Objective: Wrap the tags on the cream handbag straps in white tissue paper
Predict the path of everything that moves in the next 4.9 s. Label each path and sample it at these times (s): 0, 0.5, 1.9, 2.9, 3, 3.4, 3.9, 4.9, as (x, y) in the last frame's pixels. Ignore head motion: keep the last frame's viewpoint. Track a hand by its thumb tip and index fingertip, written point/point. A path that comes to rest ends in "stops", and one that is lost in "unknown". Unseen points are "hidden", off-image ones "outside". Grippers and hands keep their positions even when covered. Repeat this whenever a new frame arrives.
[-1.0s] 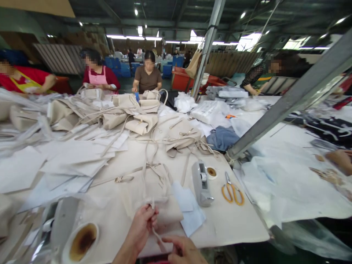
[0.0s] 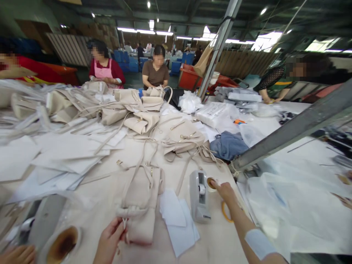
cream handbag: (140, 199) (142, 201) (138, 201) (138, 201) (138, 201) (138, 201) (138, 201) (134, 203)
white tissue paper sheet: (173, 208) (173, 208) (176, 211) (175, 215) (174, 216) (138, 250) (84, 252) outside
left hand: (129, 220)/(128, 225) (129, 231)/(129, 230) unknown

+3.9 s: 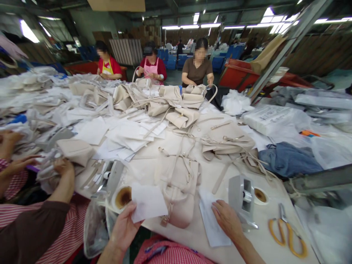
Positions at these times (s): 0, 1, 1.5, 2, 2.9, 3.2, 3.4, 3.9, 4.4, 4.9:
white tissue paper sheet: (149, 202) (180, 239) (191, 242) (181, 238) (164, 231) (161, 233) (164, 232) (165, 233) (160, 228) (157, 230)
left hand: (137, 206)/(137, 197) (170, 241)/(174, 243) (166, 222)/(165, 219) (165, 228)/(161, 226) (160, 230)/(154, 227) unknown
right hand: (216, 207)/(212, 207) (194, 237)/(184, 221) (192, 235)/(192, 229) unknown

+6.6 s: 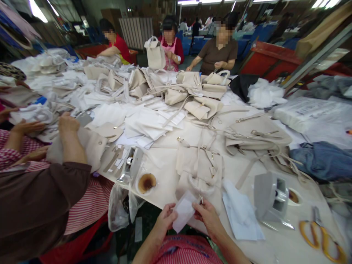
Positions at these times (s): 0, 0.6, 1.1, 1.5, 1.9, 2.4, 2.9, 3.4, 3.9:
white tissue paper sheet: (184, 210) (185, 213) (181, 209) (183, 211) (185, 211) (187, 211) (189, 210) (193, 209) (196, 202)
left hand: (176, 213)/(176, 208) (185, 213)/(182, 211) (184, 217)/(178, 210) (180, 215)/(180, 215) (178, 224)/(185, 218) (184, 223)/(187, 217) (196, 201)/(189, 206) (193, 201)/(189, 206) (194, 202)/(196, 204)
right hand: (191, 203)/(192, 201) (192, 202)/(193, 204) (191, 203)/(191, 202) (191, 200)/(193, 205) (195, 194)/(192, 205) (192, 205)/(194, 205) (193, 203)/(197, 206) (196, 200)/(193, 204) (195, 200)/(195, 204)

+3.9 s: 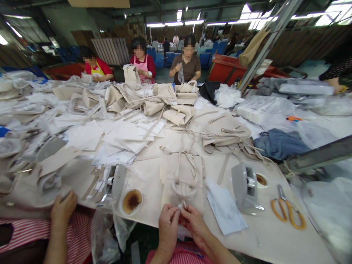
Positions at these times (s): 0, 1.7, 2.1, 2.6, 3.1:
white tissue paper sheet: (180, 210) (180, 209) (179, 217) (179, 215) (178, 227)
left hand: (178, 210)/(181, 212) (184, 211)/(182, 215) (177, 218)/(181, 223) (176, 222)/(181, 220) (178, 220)/(179, 223)
right hand: (179, 208)/(180, 211) (249, 223)/(257, 232) (178, 214)/(182, 221) (180, 214)/(183, 219) (181, 218)/(183, 214)

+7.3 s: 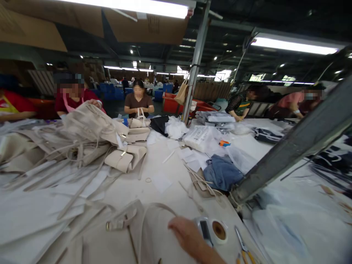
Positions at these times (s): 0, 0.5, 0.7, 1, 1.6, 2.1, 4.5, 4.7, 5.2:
white tissue paper strip: hidden hidden (175, 218) outside outside outside outside outside outside
right hand: (176, 231)/(170, 227) (190, 186)/(188, 190) (179, 226)/(183, 243) unknown

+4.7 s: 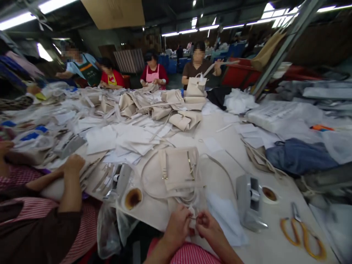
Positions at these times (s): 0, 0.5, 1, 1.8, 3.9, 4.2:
white tissue paper strip: (193, 219) (193, 232) (194, 239) (185, 218) (180, 225) (184, 230)
left hand: (189, 223)/(193, 221) (192, 213)/(189, 214) (194, 216)/(192, 213) (189, 199)/(184, 203) (186, 212)/(185, 213) (188, 215)/(186, 214)
right hand: (195, 225)/(199, 221) (197, 243)/(198, 243) outside/(200, 263) (223, 231)/(218, 227) unknown

